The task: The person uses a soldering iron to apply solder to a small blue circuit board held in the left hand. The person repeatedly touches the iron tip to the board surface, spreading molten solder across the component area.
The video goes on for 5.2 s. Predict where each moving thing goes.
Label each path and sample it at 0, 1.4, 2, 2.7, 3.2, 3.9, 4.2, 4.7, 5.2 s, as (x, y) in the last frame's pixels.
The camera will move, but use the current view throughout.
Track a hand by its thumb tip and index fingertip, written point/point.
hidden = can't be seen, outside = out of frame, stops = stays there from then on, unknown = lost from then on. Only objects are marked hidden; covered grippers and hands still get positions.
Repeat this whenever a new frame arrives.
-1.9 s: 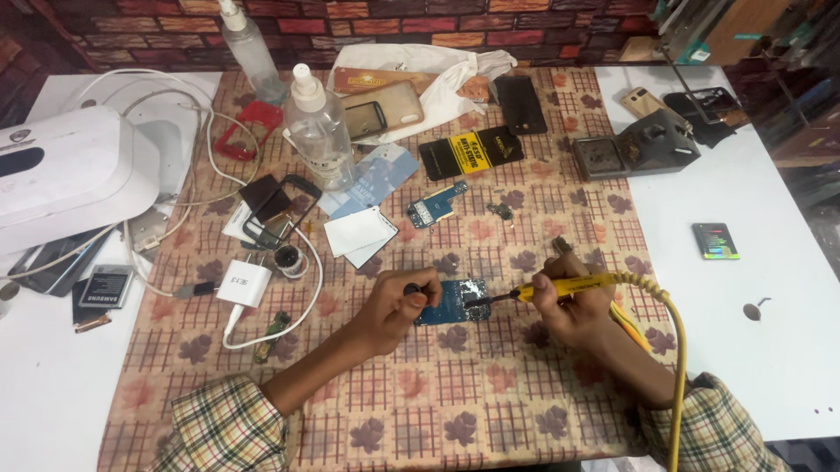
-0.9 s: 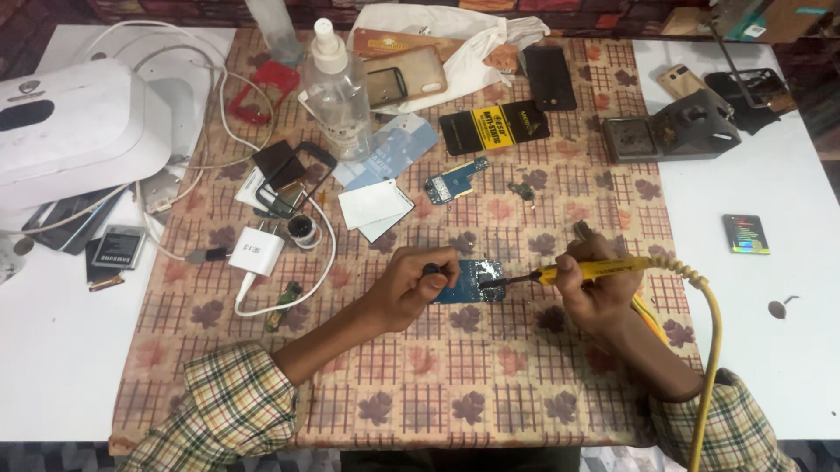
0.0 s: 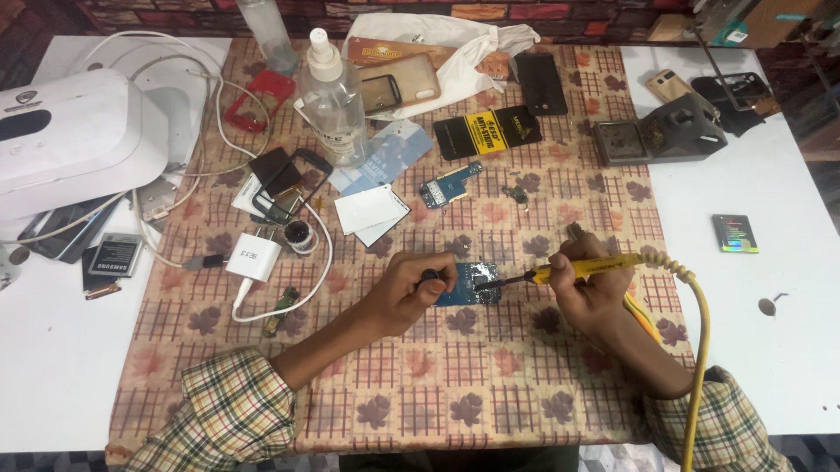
small green and black screwdriver: (434, 275) (435, 278) (436, 279) (412, 248) (397, 234) (416, 244) (415, 253) stops
left hand: (428, 294)/(436, 293) (433, 296)/(436, 295) (436, 295)/(437, 295) (391, 228)/(418, 266) (369, 204)/(406, 248) (405, 209)/(419, 255) (400, 232)/(417, 268) (401, 239)/(417, 272) (398, 241)/(417, 272)

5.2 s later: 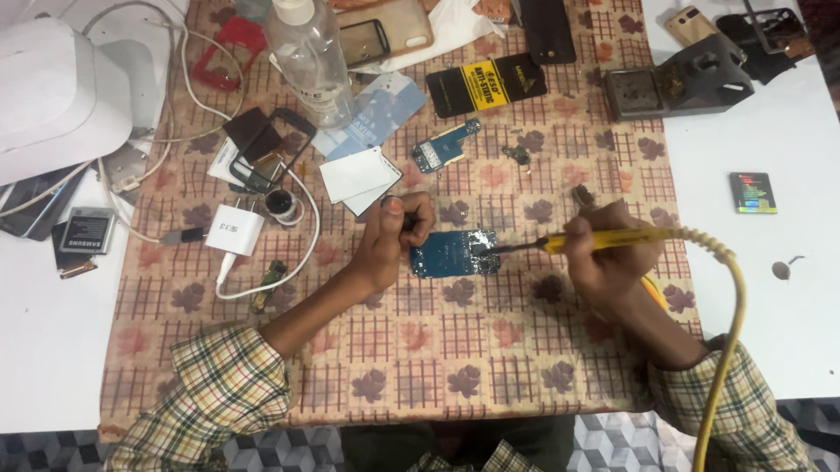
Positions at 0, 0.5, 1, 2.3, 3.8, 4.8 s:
small green and black screwdriver: (406, 223) (408, 224) (409, 226) (409, 227) (402, 206) (410, 208)
left hand: (388, 205)/(411, 238) (390, 206)/(411, 240) (392, 205)/(411, 241) (388, 214)/(413, 241) (399, 208)/(419, 224) (408, 203)/(429, 226)
right hand: (576, 216)/(576, 231) (594, 218)/(594, 236) (589, 222)/(591, 233) (597, 206)/(595, 227) (589, 214)/(589, 228) (584, 211)/(589, 227)

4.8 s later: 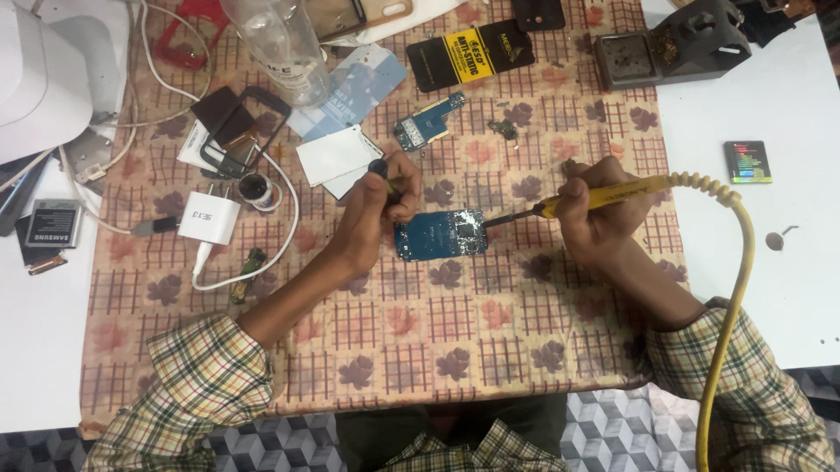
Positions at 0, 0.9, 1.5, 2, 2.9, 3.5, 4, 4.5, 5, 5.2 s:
small green and black screwdriver: (386, 181) (390, 187) (392, 191) (388, 191) (376, 201) stops
left hand: (382, 175)/(408, 200) (384, 184)/(410, 209) (434, 208)/(415, 218) (391, 199)/(408, 216) (348, 170)/(381, 219) (348, 174)/(379, 222) (355, 178)/(384, 222) stops
right hand: (570, 178)/(576, 195) (570, 178)/(575, 196) (571, 179)/(577, 198) (567, 179)/(574, 196) (571, 179)/(575, 197) (571, 178)/(575, 197) (571, 163)/(575, 182) (570, 174)/(572, 192) (561, 178)/(571, 205) (588, 168)/(580, 184)

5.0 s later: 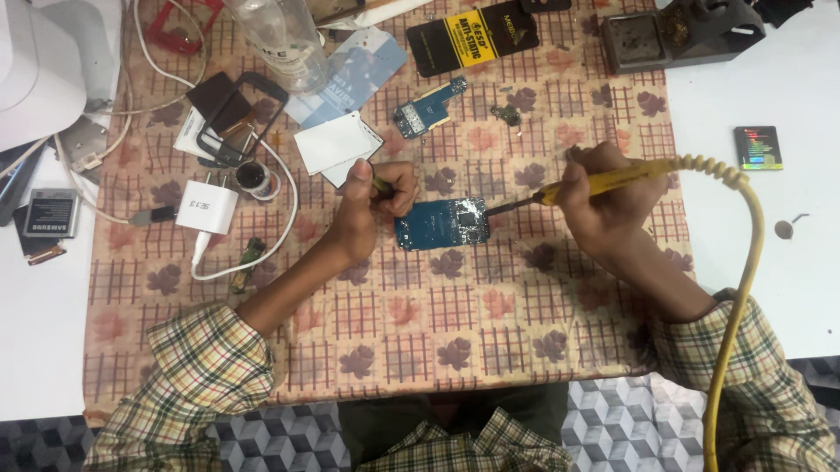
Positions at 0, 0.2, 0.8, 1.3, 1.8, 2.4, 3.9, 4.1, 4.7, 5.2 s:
yellow soldering iron: (588, 186) (602, 179) (579, 193) (557, 171) (549, 166) (560, 159) stops
right hand: (568, 164)/(578, 192) (597, 153)/(587, 170) (567, 171)/(572, 182) (505, 201)/(524, 187) (500, 194)/(515, 179) (510, 179)/(515, 170) (516, 190)/(515, 171) (516, 183)/(509, 165) (510, 191)/(508, 171) (511, 193)/(508, 177)

